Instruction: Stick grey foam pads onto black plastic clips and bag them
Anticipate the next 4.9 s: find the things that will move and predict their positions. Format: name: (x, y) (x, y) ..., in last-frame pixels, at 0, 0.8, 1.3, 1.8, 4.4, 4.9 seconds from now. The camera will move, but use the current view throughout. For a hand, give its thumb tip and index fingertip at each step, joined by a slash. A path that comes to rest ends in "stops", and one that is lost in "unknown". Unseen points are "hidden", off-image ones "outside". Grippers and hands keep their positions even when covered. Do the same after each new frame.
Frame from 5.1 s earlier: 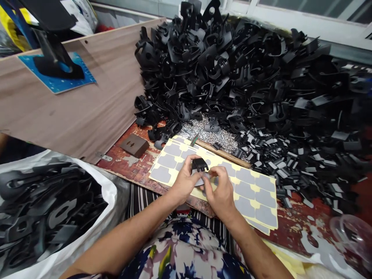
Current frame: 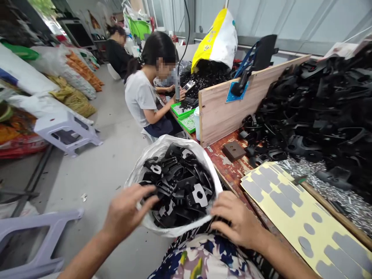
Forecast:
white sack of black clips: (174, 186) (176, 190) (153, 191) (159, 184) (172, 188) (171, 158)
left hand: (156, 200)/(153, 191) (145, 184)/(143, 184) (105, 186)/(105, 182) (111, 175)/(112, 173) unknown
right hand: (211, 212)/(213, 209) (207, 173)/(204, 184) (198, 161)/(198, 174) (197, 157)/(196, 168) (217, 208)/(217, 211) (199, 185)/(198, 175)

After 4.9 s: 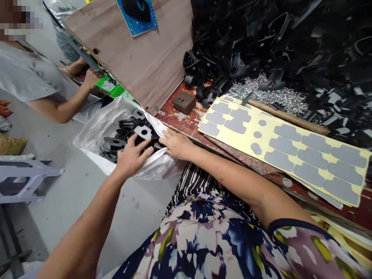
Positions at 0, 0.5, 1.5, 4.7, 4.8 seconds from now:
white sack of black clips: (128, 141) (136, 142) (135, 137) (103, 168) (105, 169)
red plastic stool: hidden hidden (217, 196) hidden (186, 197)
left hand: (151, 147)/(148, 138) (170, 153)/(160, 140) (163, 145)/(153, 141) (17, 196)/(58, 187) (11, 191)/(53, 184)
right hand: (165, 150)/(160, 142) (178, 155)/(173, 144) (209, 182)/(210, 180) (136, 126)/(143, 123) (147, 127)/(155, 130)

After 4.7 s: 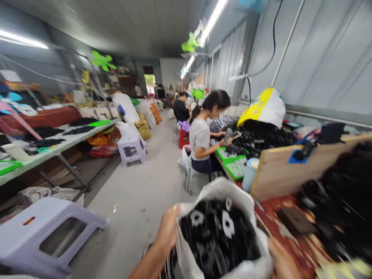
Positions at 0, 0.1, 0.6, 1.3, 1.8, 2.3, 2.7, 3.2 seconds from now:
white sack of black clips: (220, 232) (221, 235) (222, 252) (229, 255) (237, 267) (229, 252) (235, 264) (234, 251)
left hand: (184, 208)/(186, 213) (187, 204)/(188, 209) (185, 208)/(181, 199) (247, 220)/(244, 213) (254, 224)/(247, 216) (247, 223)/(245, 212) (258, 252)/(252, 234) (261, 242)/(251, 223)
right hand: (263, 225)/(261, 221) (273, 236)/(269, 238) (269, 277)/(268, 253) outside outside (253, 255)/(250, 240) (263, 268)/(256, 251) outside/(269, 264)

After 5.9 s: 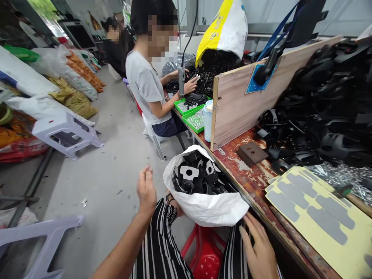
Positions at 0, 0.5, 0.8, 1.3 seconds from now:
handful of black clips: hidden (199, 177) (202, 177) (233, 157)
left hand: (159, 170)/(158, 166) (186, 196)/(197, 174) (192, 188)/(197, 172) (221, 167)/(227, 148)
right hand: (245, 220)/(244, 210) (197, 195)/(195, 170) (212, 192)/(206, 171) (241, 168)/(251, 143)

